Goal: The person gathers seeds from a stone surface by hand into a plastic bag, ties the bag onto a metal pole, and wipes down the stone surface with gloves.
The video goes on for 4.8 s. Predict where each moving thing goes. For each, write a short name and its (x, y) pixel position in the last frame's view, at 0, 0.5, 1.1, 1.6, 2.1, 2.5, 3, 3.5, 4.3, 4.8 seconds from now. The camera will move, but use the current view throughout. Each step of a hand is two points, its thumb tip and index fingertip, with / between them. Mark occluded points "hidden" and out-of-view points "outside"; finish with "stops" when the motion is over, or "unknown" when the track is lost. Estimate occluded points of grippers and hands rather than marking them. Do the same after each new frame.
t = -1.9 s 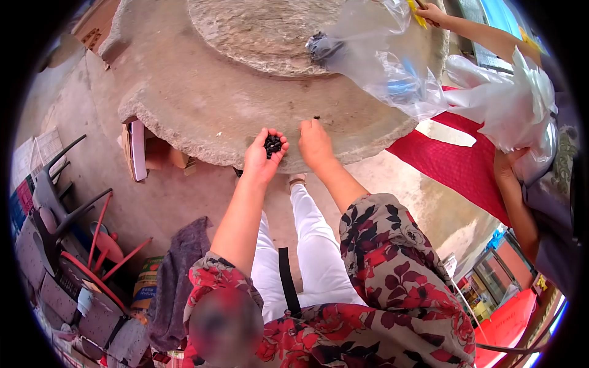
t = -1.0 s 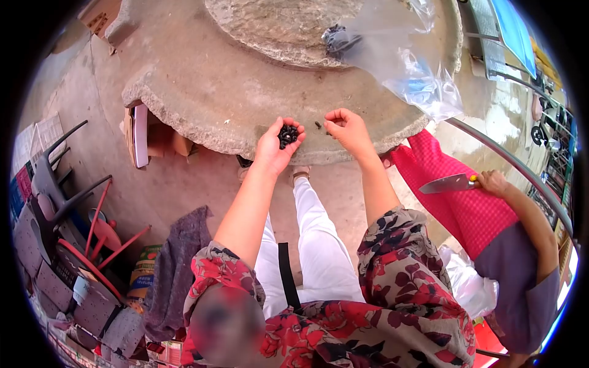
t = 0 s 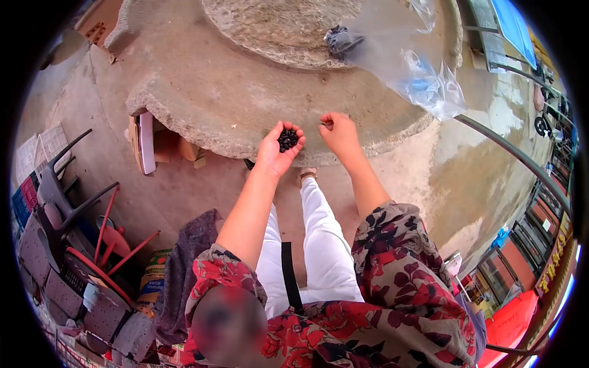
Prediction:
clear plastic bag: (398, 57) (398, 57) (398, 57) (393, 48) (400, 83) (388, 84) (379, 104) (301, 108) (286, 135) (292, 116)
handful of black seeds: (288, 139) (285, 143) (323, 149) (443, 88) (438, 77) (421, 74) (386, 86) (340, 105) (317, 132) hidden
left hand: (280, 122)/(287, 127) (276, 126)/(283, 131) (319, 126)/(330, 132) (435, 60)/(447, 69) (440, 84)/(412, 53) (409, 91)/(398, 61) (396, 75)/(396, 82) (304, 154)/(288, 122) (347, 223)/(272, 160) (317, 134)/(307, 121)
right hand: (322, 128)/(323, 120) (324, 129)/(322, 119) (353, 155)/(353, 141) (452, 79)/(453, 78) (457, 92)/(454, 92) (436, 96)/(429, 96) (403, 48)/(403, 50) (391, 32)/(391, 33) (318, 117)/(311, 108) (406, 88)/(424, 76)

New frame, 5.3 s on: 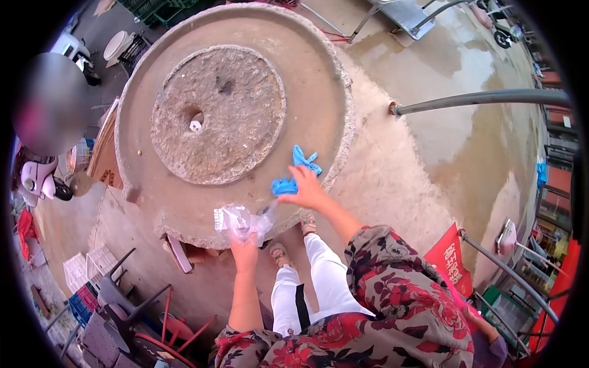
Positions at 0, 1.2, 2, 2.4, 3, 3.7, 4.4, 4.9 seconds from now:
clear plastic bag: (244, 224) (454, 361) hidden hidden hidden hidden hidden hidden
left hand: (254, 230)/(240, 222) outside unknown
right hand: (281, 201)/(292, 166) (479, 332)/(476, 331) unknown

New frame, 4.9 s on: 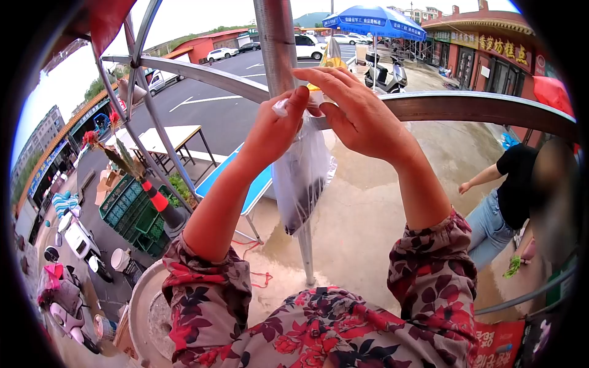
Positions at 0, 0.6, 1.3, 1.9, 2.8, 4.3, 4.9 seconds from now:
clear plastic bag: (302, 175) (314, 169) (314, 177) (313, 171) (309, 171) (296, 189) (265, 212)
handful of black seeds: (304, 206) (320, 199) (313, 205) (310, 205) (306, 202) (289, 213) (263, 238)
left hand: (308, 90)/(315, 114) (295, 81)/(308, 104) (305, 121)/(307, 117) (291, 158)/(279, 162) (305, 114)/(307, 112) (300, 144)/(296, 143) (270, 265)/(263, 260)
right hand: (317, 105)/(303, 89) (326, 105)/(327, 103) (304, 103)/(304, 107) (335, 90)/(332, 87) (320, 110)/(311, 103) (312, 132)/(308, 128) (284, 258)/(285, 255)

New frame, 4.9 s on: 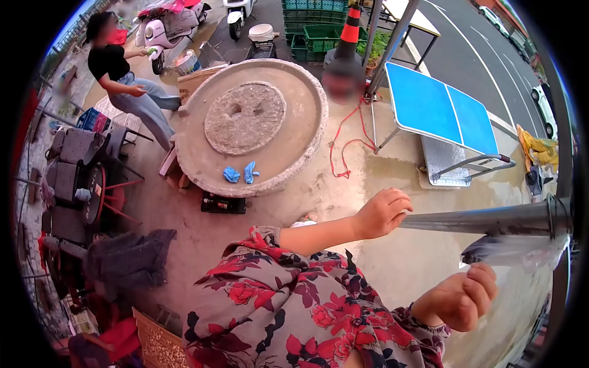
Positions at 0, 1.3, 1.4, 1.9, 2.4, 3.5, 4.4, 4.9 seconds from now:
blue rubber glove: (231, 174) (227, 174) (223, 171) (223, 156) (202, 165) (203, 187) (181, 200) (190, 159)
blue rubber glove: (250, 172) (236, 163) (234, 164) (223, 147) (206, 163) (208, 185) (188, 198) (197, 158)
left hand: (403, 216)/(409, 209) (230, 184)/(228, 181) (226, 180)/(224, 179) (223, 157)/(229, 154) (201, 166)/(203, 164) (204, 189)/(207, 186) (189, 198)/(189, 199) (188, 155)/(193, 159)
right hand: (462, 289)/(468, 292) (242, 184)/(245, 176) (243, 182)/(246, 176) (229, 161)/(226, 156) (230, 146)/(229, 148) (211, 178)/(213, 181) (194, 184)/(197, 187) (230, 124)/(231, 127)

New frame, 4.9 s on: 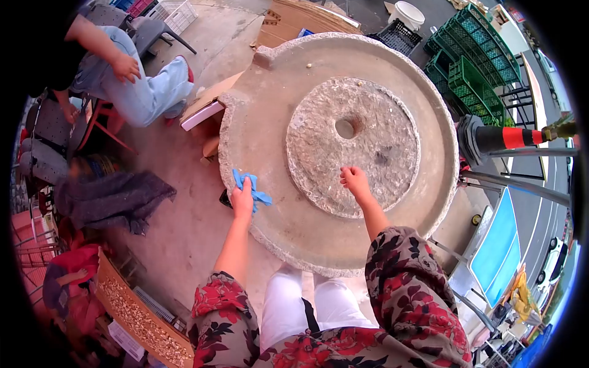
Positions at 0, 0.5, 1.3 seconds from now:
blue rubber glove: (245, 182) (242, 126) (245, 126)
blue rubber glove: (260, 197) (247, 137) (251, 138)
left hand: (245, 179)/(249, 183) (243, 123)/(236, 124) (247, 127)/(241, 124)
right hand: (343, 169)/(340, 170) (352, 84)/(361, 84) (317, 65)/(317, 66)

